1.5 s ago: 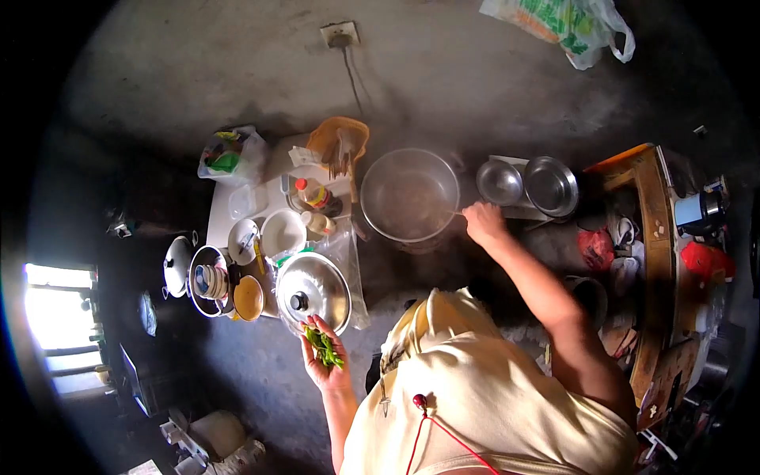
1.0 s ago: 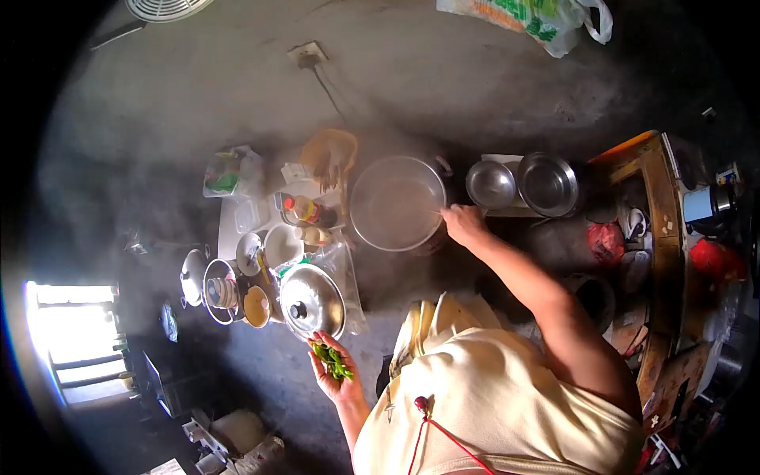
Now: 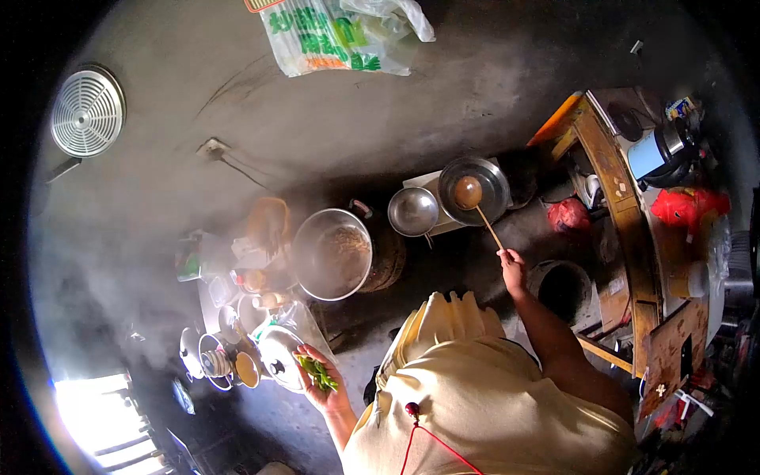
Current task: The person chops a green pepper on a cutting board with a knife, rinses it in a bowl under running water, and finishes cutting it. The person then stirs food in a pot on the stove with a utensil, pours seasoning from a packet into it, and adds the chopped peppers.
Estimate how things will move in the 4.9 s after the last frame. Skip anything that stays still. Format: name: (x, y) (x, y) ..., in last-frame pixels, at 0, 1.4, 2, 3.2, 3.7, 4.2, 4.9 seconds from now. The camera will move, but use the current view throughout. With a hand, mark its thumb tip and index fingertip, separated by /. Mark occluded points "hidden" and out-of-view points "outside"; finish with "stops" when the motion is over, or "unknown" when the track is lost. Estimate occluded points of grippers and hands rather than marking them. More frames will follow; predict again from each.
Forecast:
chopped green peppers: hidden (324, 367) (296, 369) (291, 362) (288, 390) (284, 386) (279, 379)
long-handled ladle: (481, 214) (439, 216) (341, 238) (350, 254) (321, 299) (342, 268) (327, 298)
right hand: (502, 248)/(501, 250) (477, 249)/(473, 255) (384, 265)/(387, 263) (373, 264)/(377, 261) (347, 303)/(347, 299) (352, 271)/(355, 265) (352, 300)/(352, 296)

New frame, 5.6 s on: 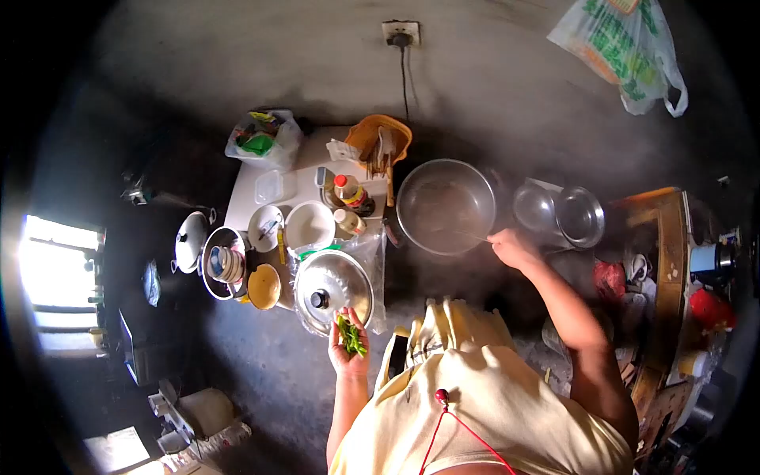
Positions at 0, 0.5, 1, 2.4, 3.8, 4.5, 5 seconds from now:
chopped green peppers: (350, 335) (350, 326) (346, 330) (392, 310) (589, 362) (488, 345) (487, 315)
long-handled ladle: (463, 235) (475, 224) (474, 214) (471, 237) hidden (480, 257) (480, 257)
left hand: (332, 323)/(336, 312) (332, 311)/(336, 300) (327, 317)/(329, 307) (382, 291)/(389, 280) (599, 345)/(604, 343) (488, 326)/(492, 316) (491, 292)/(498, 287)
right hand: (497, 241)/(492, 239) (505, 228)/(503, 228) (489, 222)/(491, 216) (478, 263)/(477, 259) (568, 403)/(564, 399) (553, 365)/(552, 357) (548, 363)/(543, 359)

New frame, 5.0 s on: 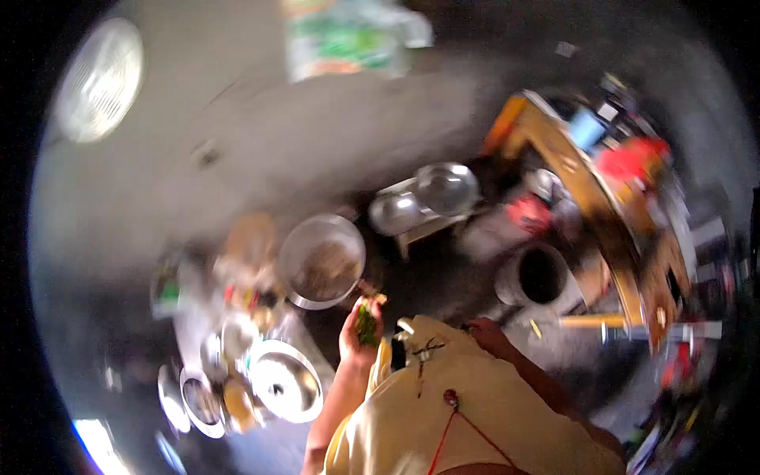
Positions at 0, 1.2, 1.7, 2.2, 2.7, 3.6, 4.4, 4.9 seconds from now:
chopped green peppers: (366, 327) (618, 296) (544, 312) (408, 371) (363, 432) (339, 409) (337, 415) (333, 407)
long-handled ladle: (356, 283) (356, 283) (356, 283) (356, 283) (354, 283) (338, 247) (326, 264) (341, 257)
left hand: (356, 308)/(360, 300) (620, 279)/(622, 281) (535, 293)/(540, 290) (385, 361)/(390, 354) (342, 432)/(340, 428) (318, 418)/(312, 413) (317, 426)/(311, 422) (313, 417)/(307, 413)
right hand: (472, 328)/(468, 327) (598, 351)/(594, 348) (583, 317)/(579, 314) (481, 307)/(475, 303) (376, 295)/(381, 281) (347, 237)/(344, 237) (332, 254)/(331, 255) (354, 249)/(352, 252)

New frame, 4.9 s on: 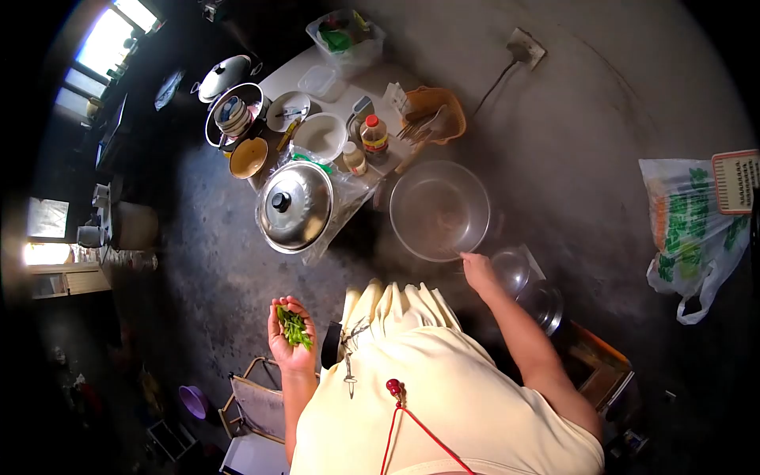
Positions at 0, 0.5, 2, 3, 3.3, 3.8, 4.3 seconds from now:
chopped green peppers: (293, 328) (299, 327) (218, 269) (245, 221) (243, 230) (254, 273) (261, 294)
long-handled ladle: (452, 241) (448, 237) (429, 265) stops
white and blue salt packet: (397, 99) (397, 99) (397, 99) (401, 72) (355, 83) (282, 230) (289, 259)
left hand: (271, 308)/(272, 302) (277, 307)/(279, 301) (208, 249)/(210, 248) (234, 204)/(238, 204) (238, 205)/(243, 203) (261, 241)/(270, 243) (269, 259)/(273, 263)
right hand: (466, 259)/(461, 254) (466, 257)/(463, 250) (394, 171)/(400, 165) (405, 76)/(413, 83) (374, 74)/(376, 76) (297, 226)/(306, 226) (309, 270)/(318, 267)

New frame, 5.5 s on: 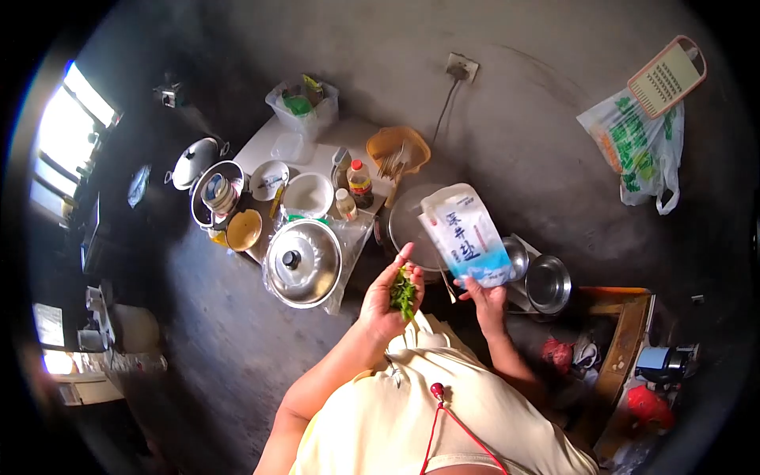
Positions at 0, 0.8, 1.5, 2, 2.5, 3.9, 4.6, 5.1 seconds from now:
chopped green peppers: (403, 294) (324, 341) (315, 350) (317, 344) hidden (320, 347) (319, 347) (316, 340)
white and blue salt packet: (465, 235) (454, 228) (439, 229) (439, 229) (439, 226) (434, 233) (442, 223) (463, 217)
left hand: (398, 259)/(405, 248) (308, 312)/(308, 298) (295, 324)/(296, 310) (298, 320)/(299, 305) unknown
right hand: (468, 279)/(469, 268) (461, 251)/(467, 250) (450, 248)/(458, 252) (452, 249)/(459, 253) (452, 248)/(459, 254) (450, 247)/(457, 256) (454, 245)/(461, 253) (469, 243)/(473, 244)

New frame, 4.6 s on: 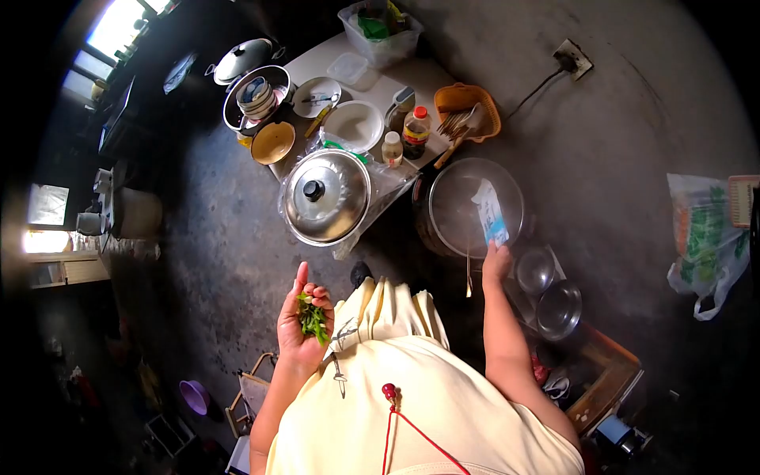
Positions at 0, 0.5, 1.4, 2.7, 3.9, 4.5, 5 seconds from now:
chopped green peppers: (312, 318) (312, 310) (284, 276) (253, 274) (300, 209) (322, 179) (303, 215)
white and blue salt packet: (490, 213) (516, 218) (497, 218) (503, 229) (496, 170) (465, 90) (465, 90)
left hand: (297, 284)/(303, 264) (300, 274)/(308, 255) (276, 240)/(288, 223) (247, 237)/(260, 222) (295, 172)/(304, 162) (313, 147)/(321, 138) (301, 176)/(313, 165)
right hand: (492, 239)/(496, 249) (509, 245)/(512, 247) (494, 249)/(497, 254) (488, 257)/(494, 261) (489, 187)/(484, 181) (479, 168)/(470, 169) (461, 274)/(469, 272)

